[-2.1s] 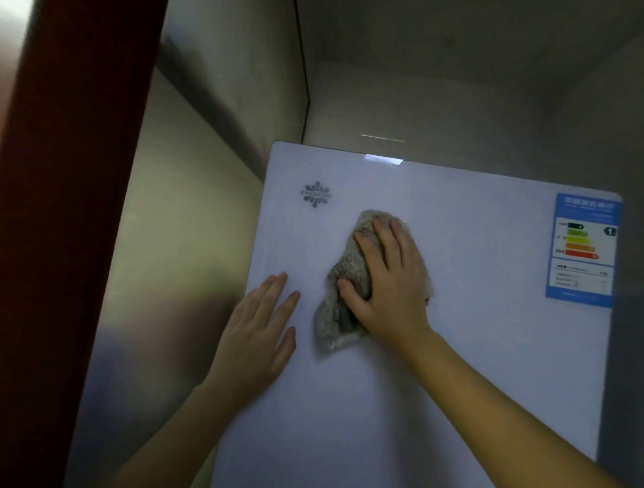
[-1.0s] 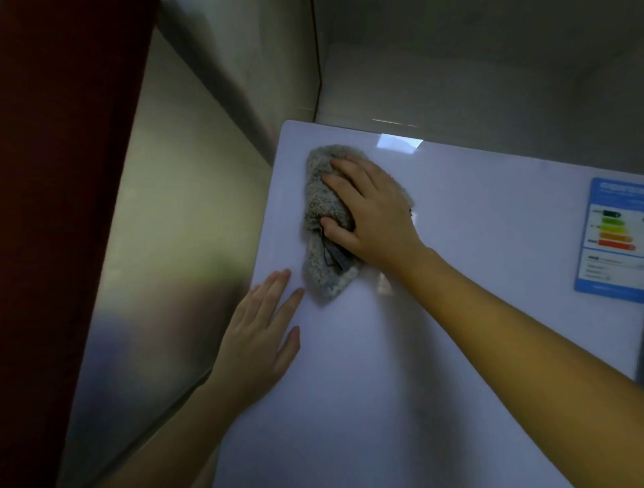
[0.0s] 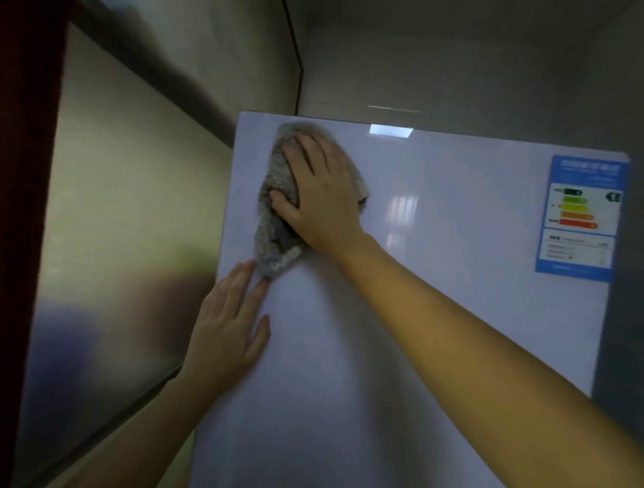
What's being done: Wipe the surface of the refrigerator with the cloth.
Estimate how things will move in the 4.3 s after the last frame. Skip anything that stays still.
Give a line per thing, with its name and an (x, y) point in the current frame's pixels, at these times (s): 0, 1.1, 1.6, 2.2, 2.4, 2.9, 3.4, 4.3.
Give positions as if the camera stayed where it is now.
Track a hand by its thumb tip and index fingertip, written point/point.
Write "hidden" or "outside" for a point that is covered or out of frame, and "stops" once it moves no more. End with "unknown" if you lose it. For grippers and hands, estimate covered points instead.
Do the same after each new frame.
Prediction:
gray fluffy cloth: (299, 195) (492, 335) (466, 262) (412, 279) (388, 267) (348, 277) (329, 352) (274, 256)
left hand: (265, 312)/(259, 276) (273, 311)/(258, 277) (266, 315)/(258, 277) (255, 325)/(250, 290) (250, 338)/(247, 303) (247, 350)/(245, 313) (252, 361)/(247, 323) (246, 381)/(242, 343)
right hand: (275, 189)/(292, 142) (471, 331)/(491, 279) (448, 257)/(472, 209) (395, 276)/(408, 229) (369, 266)/(378, 217) (333, 279)/(332, 232) (318, 361)/(296, 319) (255, 261)/(254, 213)

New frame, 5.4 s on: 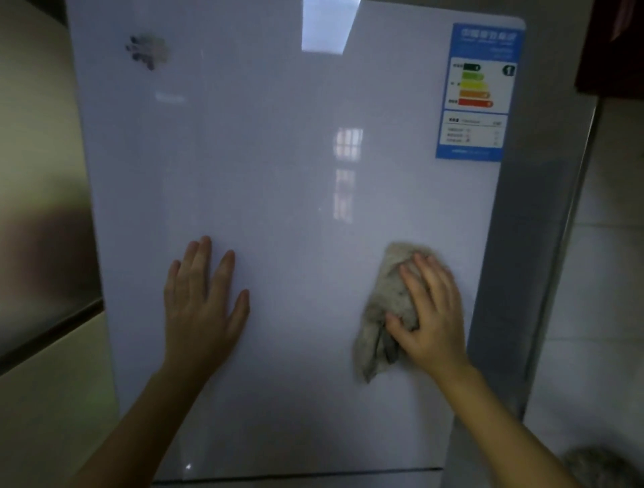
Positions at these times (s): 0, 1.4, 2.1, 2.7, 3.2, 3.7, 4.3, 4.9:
gray fluffy cloth: (396, 308) (422, 392) (404, 390) (314, 333) (332, 373) (284, 390) (264, 373) (236, 354)
left hand: (241, 288)/(223, 250) (247, 292)/(225, 255) (232, 299)/(218, 264) (195, 336)/(179, 302) (189, 345)/(178, 310) (187, 361)/(174, 325) (178, 393)/(168, 359) (165, 423)/(155, 393)
right hand: (389, 303)/(405, 263) (405, 393)/(410, 350) (387, 389)/(391, 349) (297, 333)/(306, 290) (325, 372)/(338, 332) (269, 390)/(274, 351) (250, 370)/(262, 324) (218, 357)/(226, 310)

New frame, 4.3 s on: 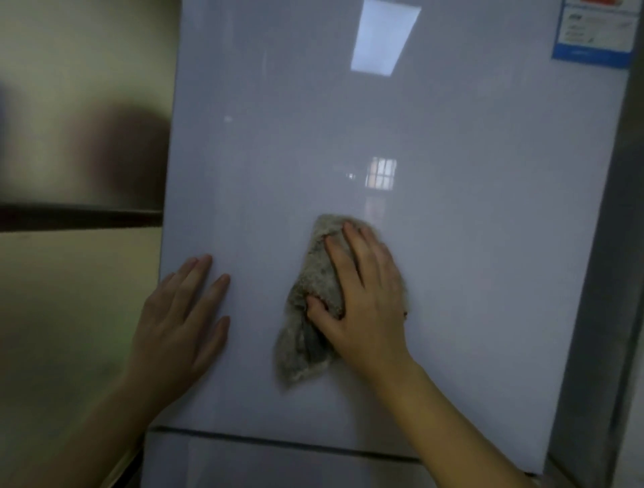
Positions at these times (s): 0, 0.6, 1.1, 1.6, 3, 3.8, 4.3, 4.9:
gray fluffy cloth: (330, 295) (301, 266) (288, 265) (261, 368) (486, 425) (296, 465) (229, 419) (202, 359)
left hand: (224, 313)/(218, 273) (203, 349)/(197, 310) (201, 360)/(194, 319) (198, 367)/(186, 322) (243, 413)/(224, 368) (199, 471)/(188, 424) (186, 486)/(177, 444) outside/(173, 454)
right hand: (314, 290)/(334, 235) (279, 265)/(297, 210) (268, 264)/(279, 209) (243, 374)/(234, 317) (486, 424)/(519, 380) (277, 465)/(281, 412) (208, 430)/(196, 374) (176, 368)/(182, 308)

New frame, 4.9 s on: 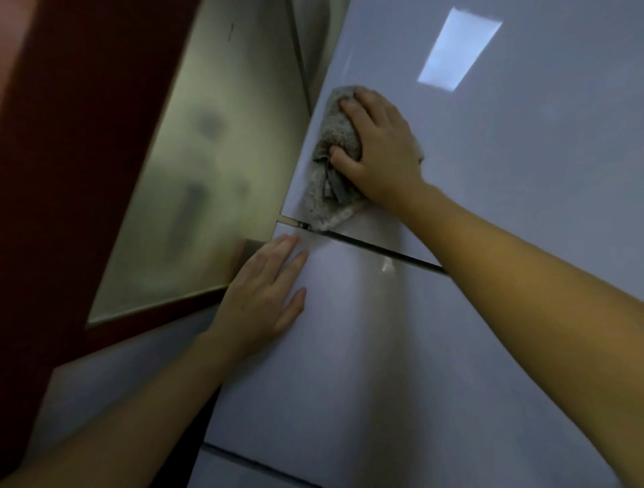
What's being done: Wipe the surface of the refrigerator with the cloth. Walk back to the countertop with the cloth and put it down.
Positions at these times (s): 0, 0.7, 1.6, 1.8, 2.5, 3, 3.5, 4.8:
gray fluffy cloth: (348, 158) (503, 330) (579, 334) (603, 318) (394, 199) (557, 93) (605, 65) hidden
left hand: (301, 283)/(298, 248) (304, 285)/(298, 250) (334, 264)/(327, 227) (339, 256)/(331, 220) (326, 209)/(321, 178) (405, 97)/(399, 70) (464, 33)/(448, 15) outside
right hand: (332, 151)/(347, 103) (492, 321)/(503, 271) (581, 325)/(611, 288) (606, 307)/(637, 271) (379, 193)/(384, 142) (559, 79)/(575, 42) (598, 59)/(621, 28) unknown

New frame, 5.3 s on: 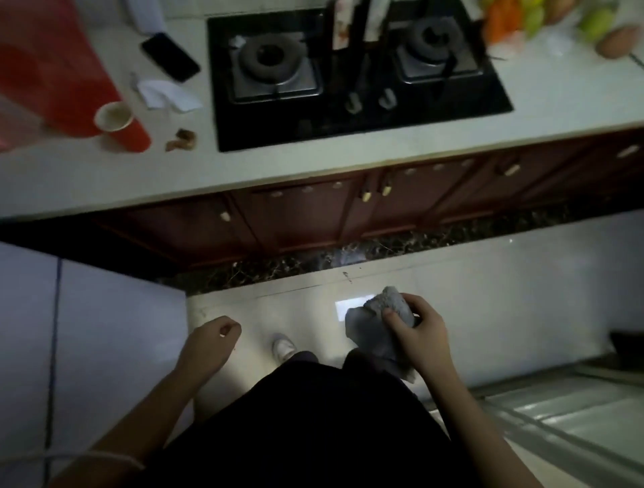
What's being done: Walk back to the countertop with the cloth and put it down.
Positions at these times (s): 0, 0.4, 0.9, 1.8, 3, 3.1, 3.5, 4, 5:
gray fluffy cloth: (380, 331) (468, 355) (564, 326) outside outside outside outside outside outside
left hand: (237, 328)/(241, 339) (292, 307)/(288, 320) (409, 235)/(403, 242) (604, 179)/(591, 185) outside outside outside outside outside
right hand: (385, 311)/(391, 301) (472, 339)/(484, 335) (571, 317)/(590, 315) outside outside outside outside outside outside

